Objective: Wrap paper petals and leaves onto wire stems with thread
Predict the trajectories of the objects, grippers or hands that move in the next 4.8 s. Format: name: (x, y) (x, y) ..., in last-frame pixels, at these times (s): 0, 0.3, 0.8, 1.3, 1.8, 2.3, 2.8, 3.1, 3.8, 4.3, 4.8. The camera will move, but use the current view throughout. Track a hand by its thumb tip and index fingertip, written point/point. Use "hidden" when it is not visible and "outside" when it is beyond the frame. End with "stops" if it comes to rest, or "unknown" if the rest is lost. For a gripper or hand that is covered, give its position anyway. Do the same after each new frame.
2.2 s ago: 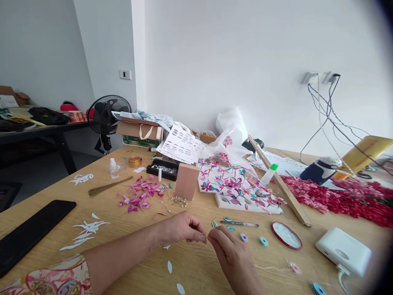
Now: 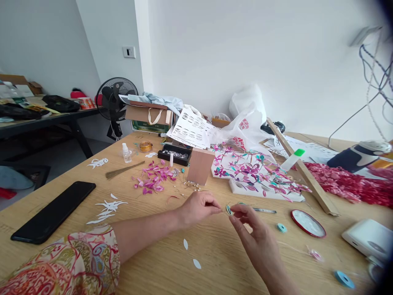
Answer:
pink petal on thin wire stem: (225, 211) (223, 219) (226, 218) (222, 220) (224, 218) (223, 218) (225, 218) (223, 216) (224, 220) (224, 218) (223, 221)
left hand: (223, 212)/(222, 215) (223, 216)/(221, 217) (224, 217)/(224, 221) (223, 219)/(221, 219) (224, 219)/(222, 222) (224, 218)/(220, 218) (223, 218)/(222, 224) (220, 214)/(220, 218) (224, 220)/(220, 220) (220, 217)/(220, 223) (222, 222)/(219, 221)
right hand: (231, 216)/(230, 214) (230, 221)/(223, 214) (231, 218)/(230, 228) (230, 222)/(222, 217) (229, 220)/(229, 230) (231, 221)/(223, 222) (230, 219)/(230, 230) (227, 219)/(225, 218) (232, 220)/(224, 222) (227, 217)/(229, 227) (231, 222)/(223, 227)

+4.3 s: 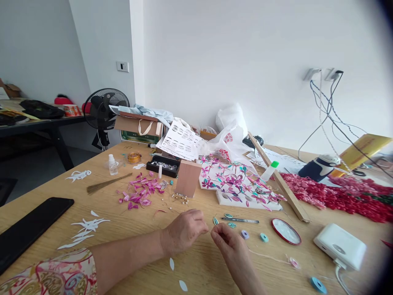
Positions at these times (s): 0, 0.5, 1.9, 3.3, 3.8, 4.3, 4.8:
left hand: (206, 230)/(206, 237) (207, 235)/(205, 235) (206, 238)/(205, 237) (209, 235)/(206, 236) (209, 231)/(206, 233) (208, 234)/(205, 236) (208, 227)/(205, 231)
right hand: (213, 229)/(214, 240) (216, 234)/(209, 240) (216, 234)/(210, 243) (215, 236)/(213, 245) (214, 233)/(208, 232) (217, 234)/(210, 241) (215, 232)/(213, 229)

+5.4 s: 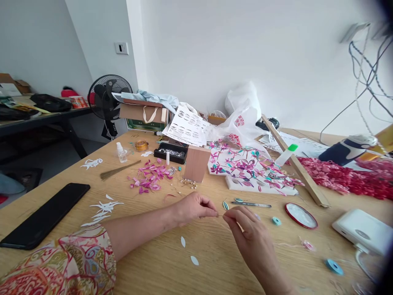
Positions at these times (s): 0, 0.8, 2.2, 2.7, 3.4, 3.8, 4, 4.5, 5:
right hand: (227, 215)/(225, 222) (229, 216)/(224, 221) (227, 215)/(229, 224) (228, 215)/(224, 212) (228, 215)/(227, 222) (227, 214)/(227, 222) (230, 212)/(232, 222) (231, 214)/(229, 210) (228, 213)/(228, 217)

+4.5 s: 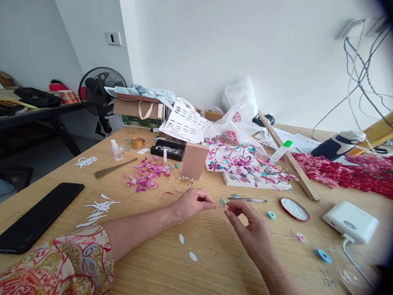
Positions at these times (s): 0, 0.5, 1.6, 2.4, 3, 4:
pink petal on thin wire stem: (221, 207) (222, 211) (225, 205) (220, 206) (222, 208) (235, 201)
pale pink thread: (281, 235) (280, 234) (286, 241) (286, 243) (284, 241) (291, 243)
left hand: (217, 206)/(215, 208) (218, 212)/(218, 215) (215, 199)/(218, 205) (218, 210)/(221, 195) (220, 210)/(221, 209) (218, 211)/(221, 214)
right hand: (228, 210)/(227, 207) (226, 209)/(226, 213) (232, 204)/(232, 208) (224, 215)/(219, 219) (225, 211)/(225, 213) (234, 208)/(236, 211)

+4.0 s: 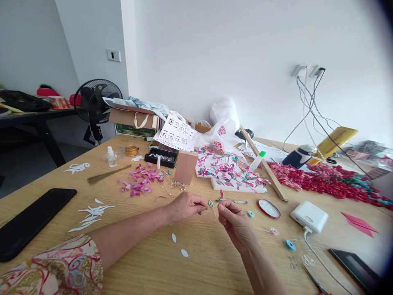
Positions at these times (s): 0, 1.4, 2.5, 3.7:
pink petal on thin wire stem: (220, 199) (208, 198) (202, 197) (198, 200)
pale pink thread: (260, 229) (260, 233) (238, 226) (219, 215)
left hand: (206, 209)/(209, 212) (214, 197)/(211, 205) (205, 197)/(202, 196) (201, 200)/(197, 200)
right hand: (219, 205)/(221, 207) (210, 212)/(208, 214) (197, 229)/(198, 241) (228, 212)/(223, 217)

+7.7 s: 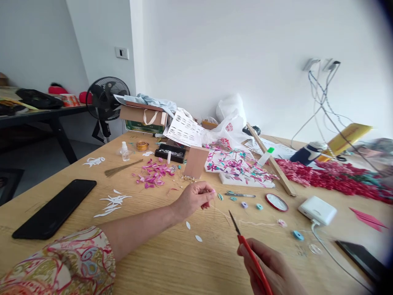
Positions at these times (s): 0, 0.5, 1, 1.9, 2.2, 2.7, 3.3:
pink petal on thin wire stem: (214, 195) (217, 198) (224, 202) (272, 197) (257, 191) (244, 190) (242, 191)
red-handled scissors: (243, 243) outside hidden hidden hidden hidden hidden
pale pink thread: (249, 223) (249, 223) (249, 223) (252, 233) (243, 230) stops
left hand: (218, 195)/(213, 197) (222, 198)/(217, 200) (231, 204)/(223, 206) (254, 270)/(246, 267) (236, 195)/(233, 200) (240, 195)/(233, 200) (228, 186)/(231, 196)
right hand: (237, 243)/(241, 261) (336, 292)/outside (278, 250)/(275, 244) (269, 198)/(272, 203) (252, 191)/(252, 196) (240, 190)/(238, 196) (237, 191)/(238, 196)

